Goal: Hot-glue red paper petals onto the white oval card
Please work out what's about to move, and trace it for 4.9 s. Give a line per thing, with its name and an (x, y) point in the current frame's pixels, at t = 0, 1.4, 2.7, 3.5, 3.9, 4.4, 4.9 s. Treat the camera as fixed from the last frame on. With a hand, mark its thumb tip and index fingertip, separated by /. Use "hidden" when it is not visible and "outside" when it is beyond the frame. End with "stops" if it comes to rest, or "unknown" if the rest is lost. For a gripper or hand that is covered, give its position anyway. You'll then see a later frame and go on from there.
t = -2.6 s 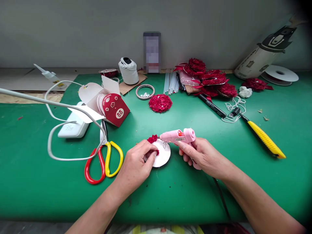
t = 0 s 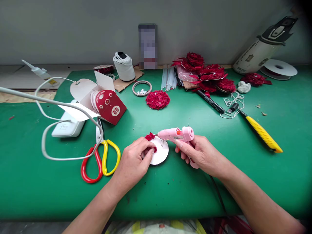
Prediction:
pink hot glue gun: (176, 135) (177, 135) (183, 133) (179, 132) (180, 133) (182, 133) (178, 134)
folded red petal: (155, 150) (156, 148) (155, 136) stops
left hand: (152, 149)/(156, 151) (153, 150)/(157, 150) (154, 135)/(155, 136) (155, 135)/(156, 136) (154, 135)/(155, 136) stops
right hand: (175, 141)/(178, 153) (176, 141)/(179, 153) (182, 139)/(186, 153) (178, 139)/(185, 155) (178, 140)/(184, 154) (181, 141)/(187, 155) (177, 141)/(184, 155)

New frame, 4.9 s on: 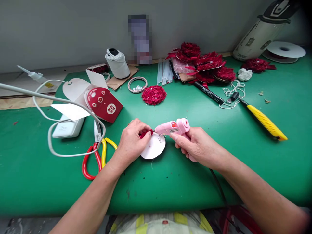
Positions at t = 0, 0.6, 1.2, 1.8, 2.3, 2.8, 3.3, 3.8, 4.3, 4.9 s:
pink hot glue gun: (173, 127) (173, 127) (177, 128) (173, 134) stops
right hand: (171, 134)/(180, 148) (172, 135)/(181, 148) (176, 136)/(182, 150) (171, 142)/(164, 144) (170, 144)/(160, 142) (170, 145)/(164, 142) unknown

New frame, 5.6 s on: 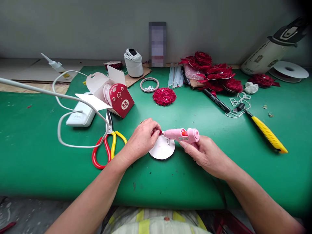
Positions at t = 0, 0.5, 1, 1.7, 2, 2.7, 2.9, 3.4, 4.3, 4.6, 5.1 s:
right hand: (182, 142)/(178, 148) (180, 141)/(173, 142) (181, 141)/(185, 153) (180, 143)/(178, 150) (180, 145)/(171, 138) (180, 144)/(171, 136) (180, 142)/(173, 141) (184, 140)/(189, 152) (180, 141)/(168, 134) (183, 141)/(177, 145) (181, 140)/(172, 139)

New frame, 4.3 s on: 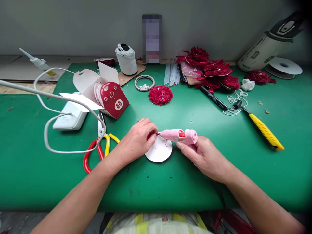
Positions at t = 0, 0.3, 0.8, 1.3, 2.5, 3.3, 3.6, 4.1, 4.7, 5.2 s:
pink hot glue gun: (179, 136) (183, 135) (181, 136) (181, 135) (188, 136) (185, 136) (183, 137) (181, 138) stops
flat red petal strip: hidden hidden hidden hidden hidden hidden (145, 110) (150, 119) (150, 116) (146, 119)
left hand: (154, 133)/(157, 136) (153, 133)/(157, 136) (153, 133)/(157, 136) (154, 133)/(158, 136) (154, 138)/(158, 134) (146, 135)/(149, 118) (147, 121)/(153, 107) (151, 116)/(156, 109) (156, 113)/(147, 112) (150, 118)/(148, 109)
right hand: (178, 144)/(166, 136) (181, 143)/(175, 147) (180, 142)/(170, 141) (180, 141)/(172, 142) (188, 145)/(173, 139) (186, 146)/(174, 142) (185, 146)/(178, 150) (182, 146)/(181, 151) (182, 148)/(172, 146) (183, 148)/(169, 142)

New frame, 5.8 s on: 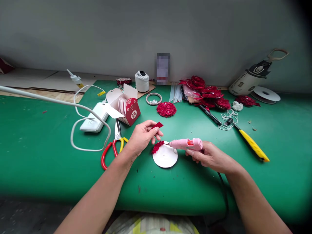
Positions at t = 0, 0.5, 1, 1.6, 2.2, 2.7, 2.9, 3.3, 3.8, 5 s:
pink hot glue gun: (187, 144) (195, 138) (192, 138) (192, 138) (193, 138) (193, 138) (193, 138) (192, 138) (199, 128) hidden
flat red petal strip: (157, 125) (165, 133) (165, 131) (166, 133) (165, 133) (165, 133) (165, 133) (164, 133) (164, 131) (158, 126)
left hand: (163, 128)/(161, 129) (164, 134)/(167, 133) (166, 134)/(167, 136) (166, 135)/(165, 135) (166, 135)/(165, 136) (166, 135)/(165, 135) (166, 135)/(164, 135) (166, 135)/(164, 135) (164, 133)/(163, 132) (158, 128)/(159, 130)
right hand: (187, 151)/(186, 156) (194, 142)/(189, 149) (190, 145)/(187, 149) (191, 145)/(189, 152) (191, 145)/(190, 152) (191, 145)/(189, 151) (191, 144)/(188, 150) (191, 145)/(191, 153) (195, 133)/(196, 141) (156, 108)/(150, 111)

